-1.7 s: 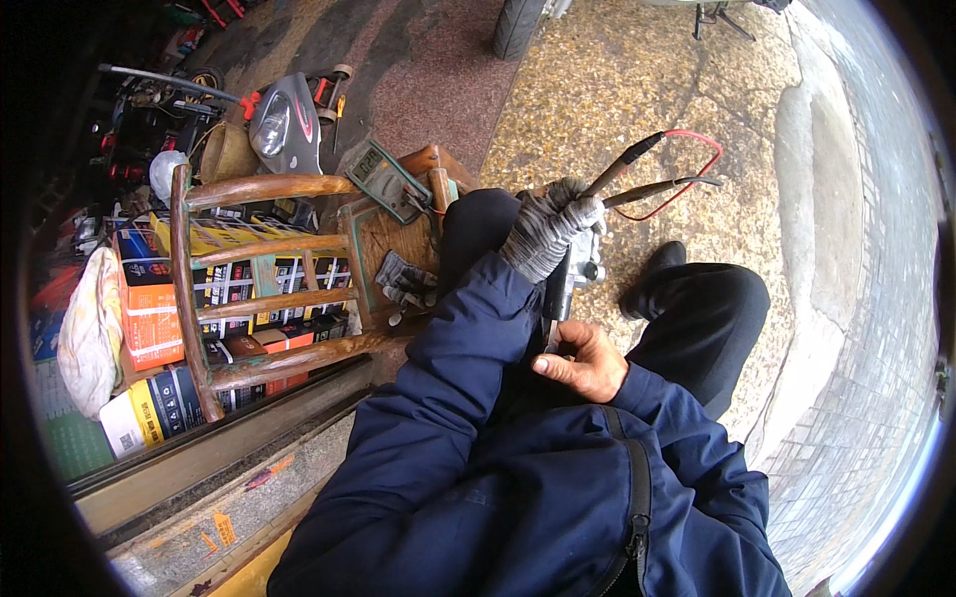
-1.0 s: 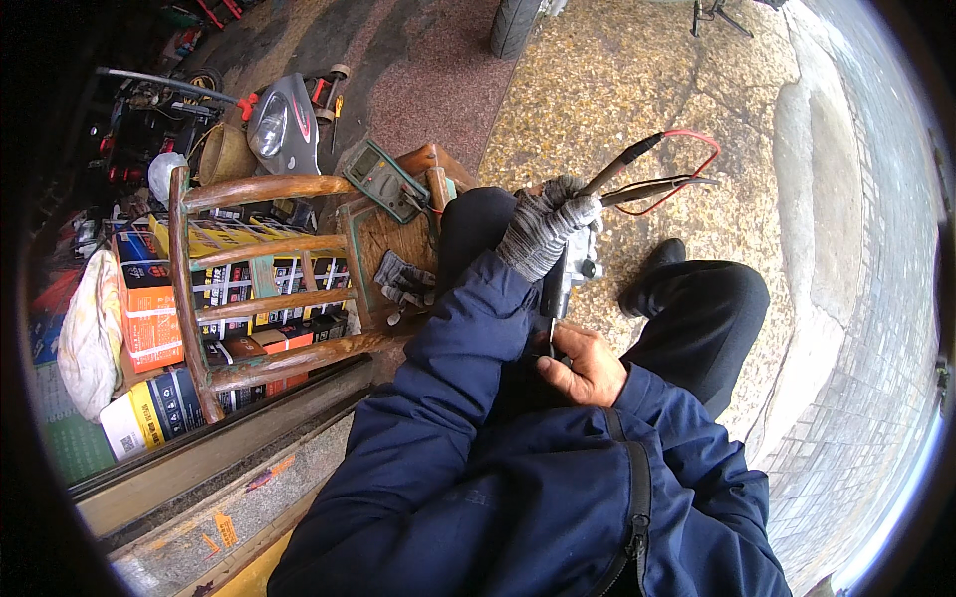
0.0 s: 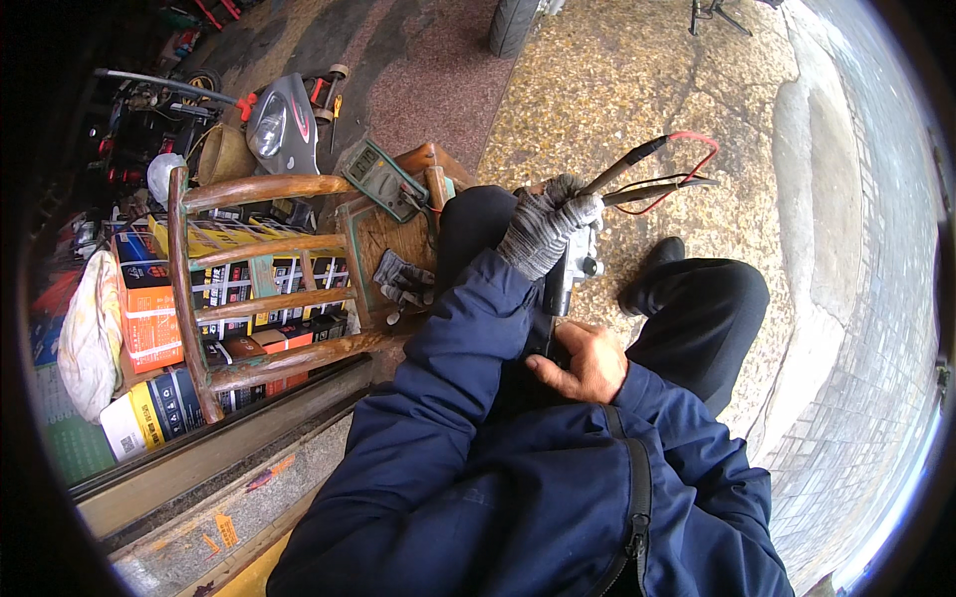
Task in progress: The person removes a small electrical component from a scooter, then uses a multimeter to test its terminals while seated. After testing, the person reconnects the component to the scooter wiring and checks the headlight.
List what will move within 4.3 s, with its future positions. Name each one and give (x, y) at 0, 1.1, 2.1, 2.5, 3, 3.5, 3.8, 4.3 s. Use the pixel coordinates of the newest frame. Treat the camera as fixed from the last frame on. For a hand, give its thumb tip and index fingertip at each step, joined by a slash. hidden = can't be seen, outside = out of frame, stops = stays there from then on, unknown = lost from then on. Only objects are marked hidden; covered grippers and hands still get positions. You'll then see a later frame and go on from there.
right hand: (533, 366)/(560, 348) (543, 363)/(540, 346) (538, 368)/(541, 346) (530, 373)/(554, 355) (532, 367)/(563, 354) (546, 362)/(537, 345) (543, 363)/(536, 347) (536, 369)/(542, 351)

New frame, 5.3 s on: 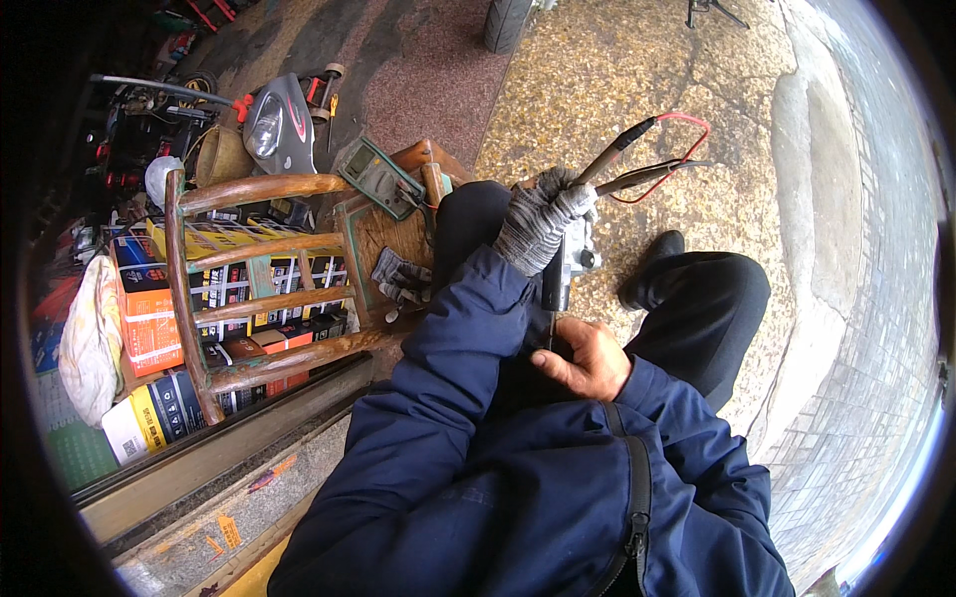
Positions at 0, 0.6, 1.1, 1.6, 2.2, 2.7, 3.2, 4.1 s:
metal and black ignition switch: (569, 255) (569, 256) (568, 257) (564, 263) (559, 263) (563, 262) (558, 260) (522, 285)
red multimeter probe: (609, 154) (609, 153) (607, 155) (632, 185) (655, 217) (660, 220) (644, 250) (607, 288)
black multimeter probe: (630, 179) (632, 178) (631, 180) (643, 214) (658, 238) (650, 246) (638, 274) (598, 296)
ignition key with key ring: (551, 336) (552, 336) (551, 339) (536, 342) (542, 339) (552, 338) (561, 335) (529, 360)
left hand: (586, 190)/(583, 204) (585, 192)/(583, 201) (585, 193)/(585, 204) (557, 185)/(592, 198) (545, 174)/(588, 192) (545, 174)/(582, 200) (534, 171)/(568, 188) (484, 198)/(533, 211)
right hand: (535, 360)/(558, 349) (544, 359)/(536, 343) (560, 339)/(562, 324) (613, 205)/(607, 196) (637, 230)/(633, 220) (648, 224)/(641, 215) (624, 247)/(634, 233) (583, 289)/(588, 263)

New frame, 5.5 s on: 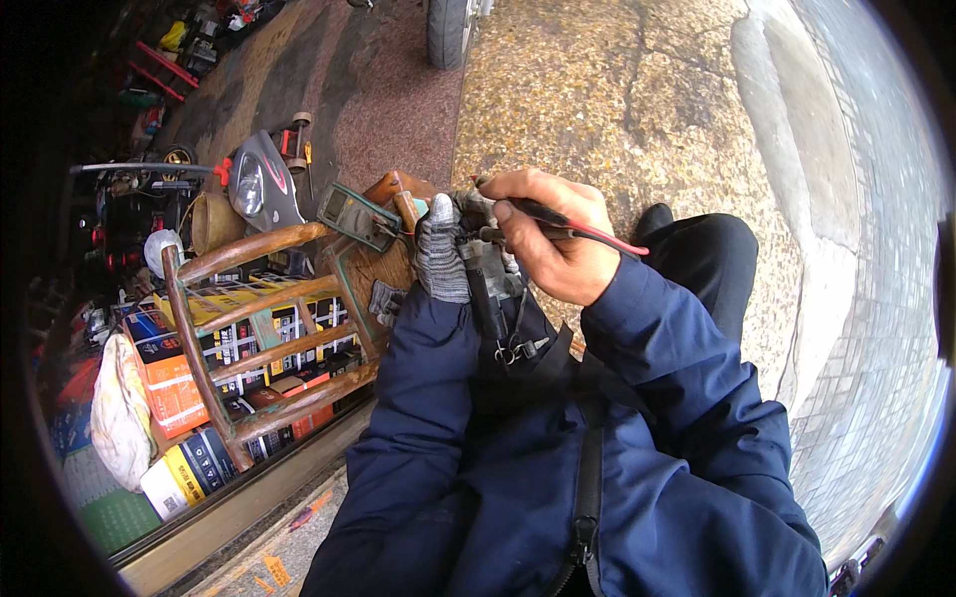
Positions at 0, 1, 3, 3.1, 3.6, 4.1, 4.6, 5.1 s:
metal and black ignition switch: (488, 275) (479, 292) (474, 285) (474, 285) (474, 261) (508, 258) stops
red multimeter probe: (532, 212) (483, 193) (483, 189) (487, 188) (480, 161) (550, 165) (533, 161) (547, 169)
black multimeter probe: (529, 231) (473, 197) (458, 196) (462, 195) (452, 160) (523, 163) (506, 154) (520, 152)
ignition key with key ring: (506, 355) (501, 365) (482, 371) (482, 371) (494, 355) (517, 349) stops
left hand: (432, 200)/(472, 199) (436, 209)/(447, 177) (452, 225)/(467, 201) (452, 220)/(468, 196) (437, 199)/(469, 199) (496, 195)/(496, 185) (484, 191)/(491, 188) (499, 191)/(505, 194)
right hand: (501, 217)/(490, 202) (467, 212)/(465, 171) (474, 215)/(488, 213) (472, 216)/(493, 217) (510, 307)/(520, 297) (534, 167)/(532, 150) (537, 181)/(538, 183) (562, 209)/(559, 196)

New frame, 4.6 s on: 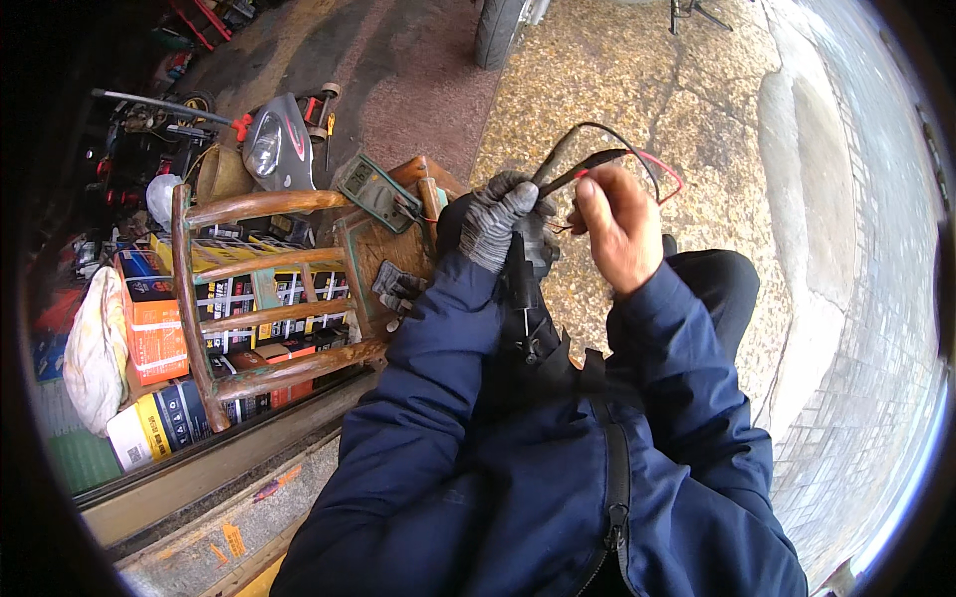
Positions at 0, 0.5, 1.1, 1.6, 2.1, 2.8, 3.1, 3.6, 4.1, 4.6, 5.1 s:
right hand: (581, 188)/(579, 191) (599, 219)/(595, 207) (586, 170)/(578, 175) (582, 168)/(575, 176) (584, 199)/(578, 200) (534, 313)/(541, 318) (532, 318)/(541, 320) (523, 340)/(521, 341) (510, 347)/(504, 350) (511, 374)/(554, 348) (515, 364)/(544, 360)

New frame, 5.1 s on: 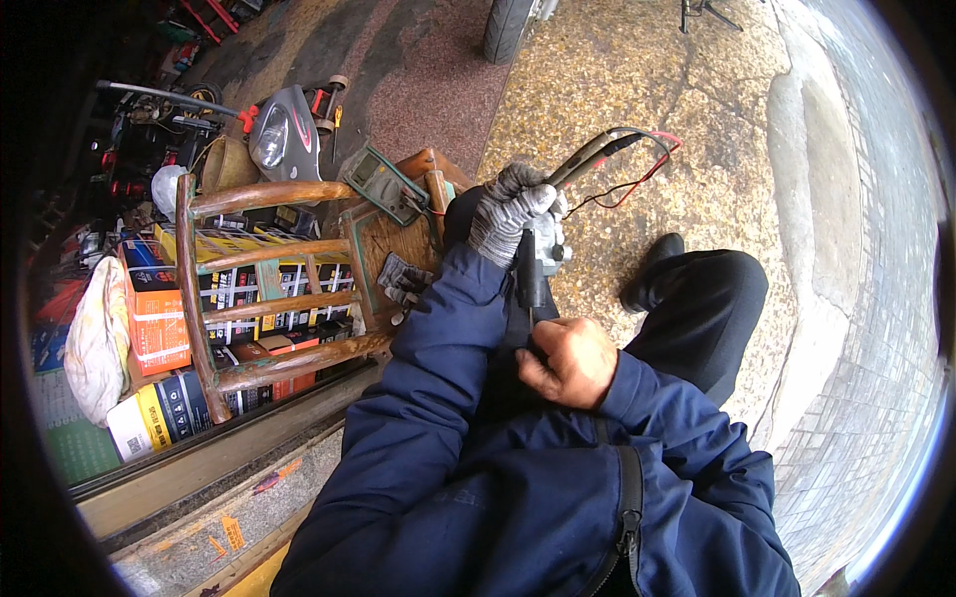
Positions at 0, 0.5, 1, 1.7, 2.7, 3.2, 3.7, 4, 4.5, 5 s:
red multimeter probe: (595, 158) (591, 154) (591, 155) (592, 156) (590, 157) (590, 157) (572, 148) (561, 142) (569, 148) (569, 152)
black multimeter probe: (575, 157) (571, 154) (570, 153) (571, 154) (570, 155) (570, 155) (550, 145) (535, 142) (544, 147) (546, 150)
left hand: (541, 192)/(543, 186) (537, 190)/(540, 183) (538, 188)/(541, 181) (536, 191)/(541, 183) (536, 191)/(538, 183) (536, 192)/(539, 183) (524, 183)/(533, 177) (518, 178)/(541, 183) (517, 181)/(538, 186) (522, 187)/(536, 183)
right hand: (522, 360)/(551, 356) (519, 358)/(550, 360) (519, 358)/(552, 359) (514, 348)/(511, 356) (515, 355)/(516, 358) (512, 363)/(548, 349) (517, 351)/(519, 356) (508, 361)/(536, 352) (515, 353)/(528, 352) (563, 289)/(565, 294)

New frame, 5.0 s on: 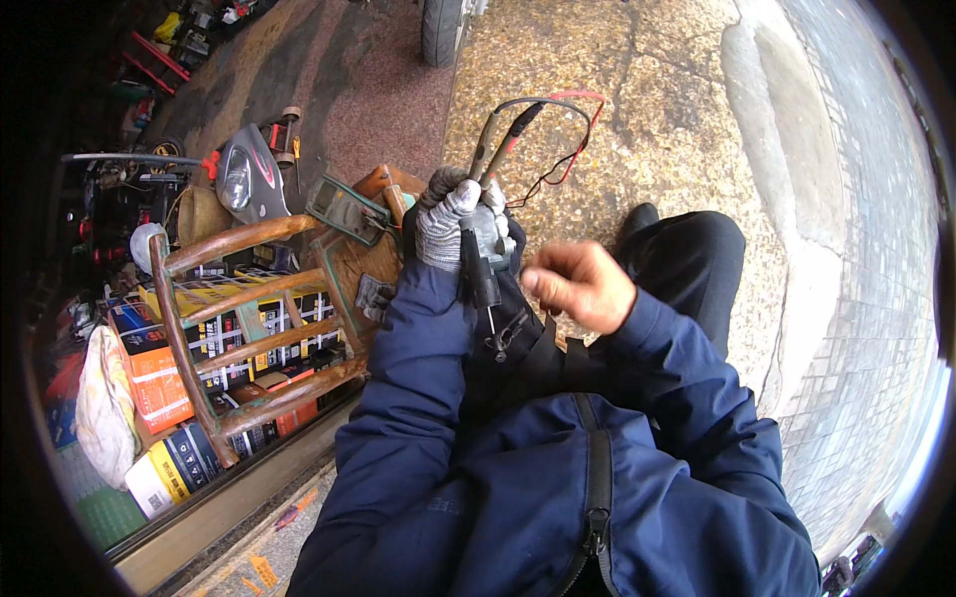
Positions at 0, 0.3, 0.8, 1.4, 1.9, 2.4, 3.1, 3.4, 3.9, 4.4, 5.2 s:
metal and black ignition switch: (484, 248) (486, 257) (477, 256) (483, 256) (486, 257) (482, 257) (305, 335) (332, 312) (428, 238) (542, 218) (510, 55)
red multimeter probe: (506, 143) (530, 163) (587, 176) (588, 244) (576, 255) (588, 238) hidden hidden hidden hidden hidden
black multimeter probe: (482, 146) (507, 161) (567, 167) (572, 228) (558, 243) (581, 211) hidden hidden hidden hidden hidden
ignition key with key ring: (496, 340) (483, 347) (480, 346) (484, 344) (489, 342) (489, 343) (369, 412) (395, 398) hidden hidden hidden
left hand: (465, 188)/(478, 182) (458, 193)/(496, 177) (450, 178)/(488, 185) (456, 179)/(497, 186) (466, 186)/(502, 192) (452, 185)/(492, 192) (222, 298)/(251, 261) (237, 278)/(270, 239) (329, 210)/(388, 167) (534, 254)/(507, 172) (498, 71)/(466, 30)
right hand: (521, 284)/(527, 287) (497, 191)/(495, 179) (578, 164)/(567, 162) (568, 244)/(559, 218) (542, 260)/(538, 228) (595, 220)/(578, 199) (315, 275)/(323, 273) (383, 332)/(367, 304) (467, 299)/(457, 233) (621, 259)/(588, 208) (563, 81)/(541, 38)

